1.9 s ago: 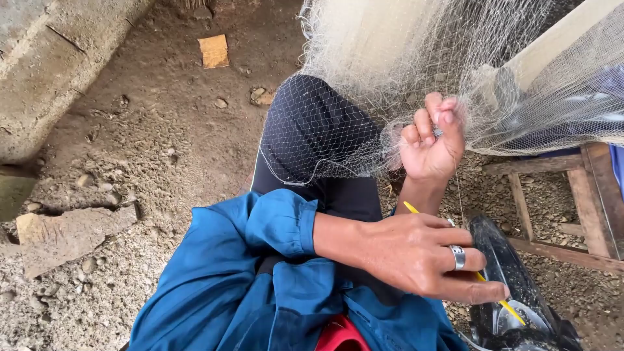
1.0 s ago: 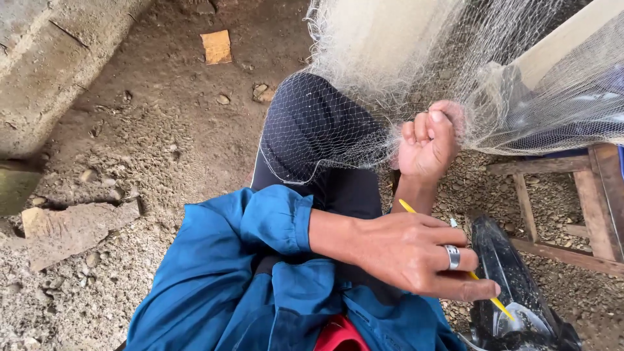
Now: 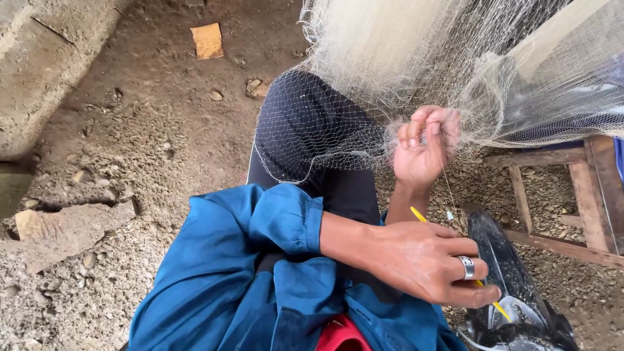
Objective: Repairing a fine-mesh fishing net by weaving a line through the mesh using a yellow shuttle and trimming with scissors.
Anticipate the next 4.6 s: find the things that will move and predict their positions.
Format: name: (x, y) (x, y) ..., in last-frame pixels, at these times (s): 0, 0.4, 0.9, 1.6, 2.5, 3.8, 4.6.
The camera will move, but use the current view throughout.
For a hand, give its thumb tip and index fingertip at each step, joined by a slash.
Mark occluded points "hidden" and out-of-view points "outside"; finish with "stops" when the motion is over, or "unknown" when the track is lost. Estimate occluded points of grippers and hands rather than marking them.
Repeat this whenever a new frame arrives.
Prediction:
yellow netting shuttle: (463, 265) (466, 247) (396, 51) (423, 121) (389, 237) (404, 270) (416, 209)
white fine-mesh fishing net: (380, 76) (379, 75) (435, 67) (376, 55) (380, 77) (380, 82) (389, 54)
left hand: (479, 279)/(495, 288) (484, 269)/(494, 274) (432, 75)/(411, 77) (446, 130)/(457, 138) (400, 251)/(397, 248) (424, 284)/(413, 280) (418, 224)/(427, 220)
right hand: (433, 125)/(429, 122) (438, 124)/(432, 124) (443, 117)/(438, 113) (435, 132)/(419, 133) (426, 127)/(425, 116) (457, 136)/(484, 105) (460, 111)/(459, 97)

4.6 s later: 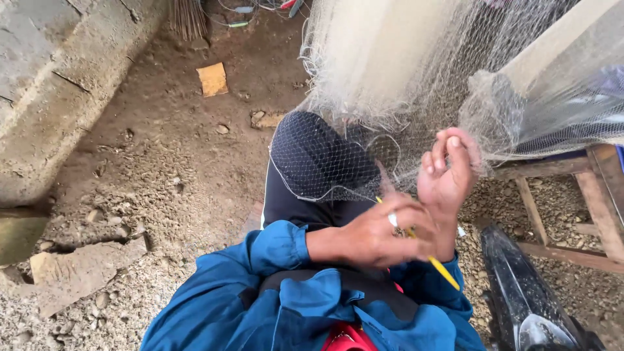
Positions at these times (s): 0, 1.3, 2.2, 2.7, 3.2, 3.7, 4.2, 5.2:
yellow netting shuttle: (419, 242) (446, 173) (445, 187) (438, 184) (435, 183) (444, 186) (443, 188) (447, 180)
silver scissors: hidden hidden hidden hidden hidden (345, 158) (384, 133) (379, 129)
left hand: (422, 257)/(431, 251) (326, 172)/(328, 164) (241, 268)/(244, 254) (241, 317)/(238, 303) (245, 283)/(243, 279) (330, 171)/(321, 144) (358, 131)/(355, 118) (349, 122)/(347, 113)
right hand: (452, 141)/(450, 128) (482, 135)/(470, 142) (486, 142)/(476, 146) (484, 139)/(474, 144) (484, 139)/(473, 143) (479, 135)/(472, 139) (484, 141)/(475, 145) (483, 142)/(474, 146)

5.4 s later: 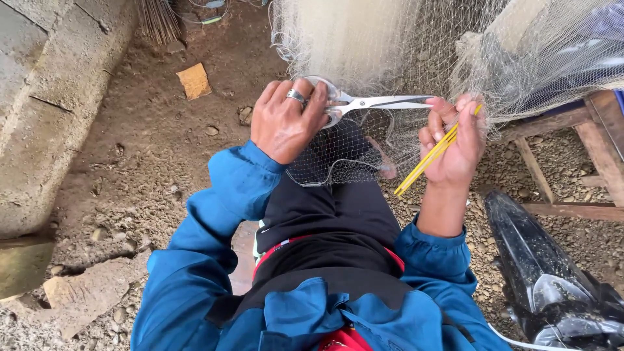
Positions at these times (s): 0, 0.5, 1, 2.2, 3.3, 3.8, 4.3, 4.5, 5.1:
yellow netting shuttle: (439, 150) (436, 146) (435, 146) (437, 144) (428, 138) (433, 130) (442, 132) (440, 139) (392, 160)
silver scissors: (361, 102) (356, 102) (352, 101) (359, 99) (352, 97) (241, 229) hidden hidden hidden
white fine-mesh fishing net: (359, 68) (354, 65) (353, 66) (360, 65) (353, 63) (355, 67) (349, 75) (350, 79) (356, 43)
left hand: (324, 98)/(322, 88) (320, 92)/(319, 83) (314, 92)/(313, 83) (315, 93)/(316, 83) (311, 89)/(311, 90) (240, 242)/(235, 247) (243, 256)/(240, 247) (296, 179)/(301, 166) (373, 167)/(383, 163)
right hand: (474, 108)/(463, 112) (471, 107)/(460, 112) (469, 106)/(458, 111) (474, 107)/(463, 112) (467, 101)/(453, 107) (476, 87)/(465, 94) (485, 91)/(477, 95) (483, 99)/(473, 101) (534, 106)/(513, 102)

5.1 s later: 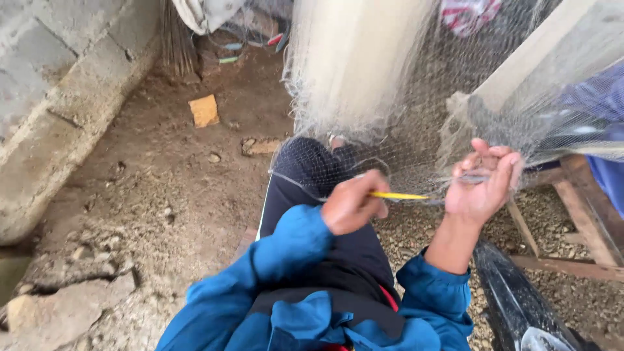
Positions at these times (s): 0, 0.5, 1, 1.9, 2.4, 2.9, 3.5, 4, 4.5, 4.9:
yellow netting shuttle: (390, 195) (313, 204) (218, 213) (200, 205) (208, 193) (205, 187) (206, 188) (207, 191) (287, 235) (302, 213)
white fine-mesh fishing net: (363, 93) (358, 81) (361, 87) (360, 96) (355, 110) (345, 120) (343, 118) (355, 110) (352, 106) (342, 112)
left hand: (372, 201)/(381, 197) (319, 182)/(322, 191) (215, 192)/(221, 199) (202, 189)/(205, 192) (211, 177)/(214, 182) (208, 172)/(212, 176) (215, 177)/(217, 184) (215, 181)/(216, 189) (302, 227)/(314, 235) (322, 217)/(329, 208)
right hand: (514, 158)/(496, 154) (528, 159)/(510, 154) (543, 161)/(527, 150) (506, 175)/(509, 166) (518, 203)/(523, 193) (488, 213)/(493, 204) (487, 239)/(495, 229) (494, 251)/(512, 249) (412, 224)/(402, 193) (429, 205)/(427, 176)

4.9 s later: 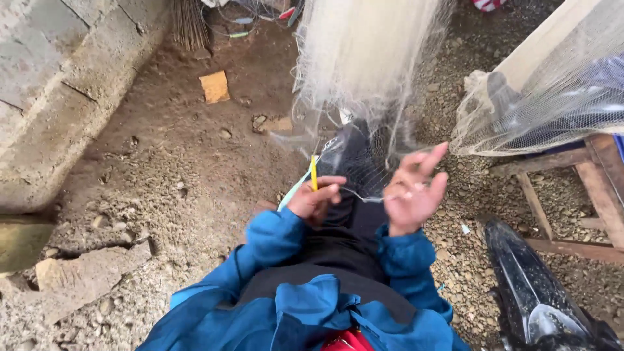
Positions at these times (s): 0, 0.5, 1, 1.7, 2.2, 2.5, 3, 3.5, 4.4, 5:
yellow netting shuttle: (315, 183) (343, 198) (212, 173) (245, 174) (249, 165) (245, 164) (246, 165) (229, 171) (222, 173) (212, 174)
white fine-mesh fishing net: (361, 78) (368, 77) (364, 72) (378, 94) (375, 101) (371, 99) (373, 74) (376, 66) (372, 95) (362, 86)
left hand: (336, 188)/(342, 180) (351, 178)/(372, 188) (204, 151)/(227, 158) (244, 158)/(255, 162) (245, 150)/(256, 152) (241, 148)/(251, 150) (242, 151)/(253, 153) (231, 165)/(233, 158) (221, 165)/(224, 158) (211, 163)/(214, 158)
right hand: (447, 175)/(447, 146) (425, 163)/(436, 141) (505, 172)/(497, 177) (539, 226)/(536, 226) (554, 231)/(545, 226) (550, 223)/(537, 222) (573, 228)/(551, 225) (586, 244)/(566, 239) (566, 240)/(557, 233) (553, 220)/(538, 219)

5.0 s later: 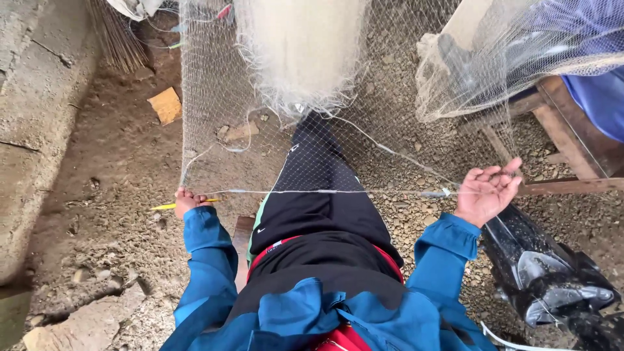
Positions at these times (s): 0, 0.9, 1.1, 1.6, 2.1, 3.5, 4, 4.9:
yellow netting shuttle: (184, 204) (206, 193) (309, 196) (190, 224) (169, 215) (170, 215) (163, 214) (155, 202)
white fine-mesh fishing net: (314, 83) (315, 86) (316, 87) (309, 85) (313, 69) (311, 75) (311, 90) (311, 116)
left hand: (181, 193)/(182, 188) (212, 178)/(210, 181) (331, 199)/(339, 205) (183, 213)/(207, 229) (153, 203)/(166, 206) (158, 207)/(167, 205) (150, 205)/(158, 203) (141, 192)/(154, 191)
right hand: (521, 178)/(507, 180) (480, 171)/(468, 176) (418, 163)/(410, 166) (421, 135)/(409, 127) (583, 221)/(562, 210) (526, 186)/(508, 188) (510, 190)/(492, 183) (495, 192)/(478, 199)

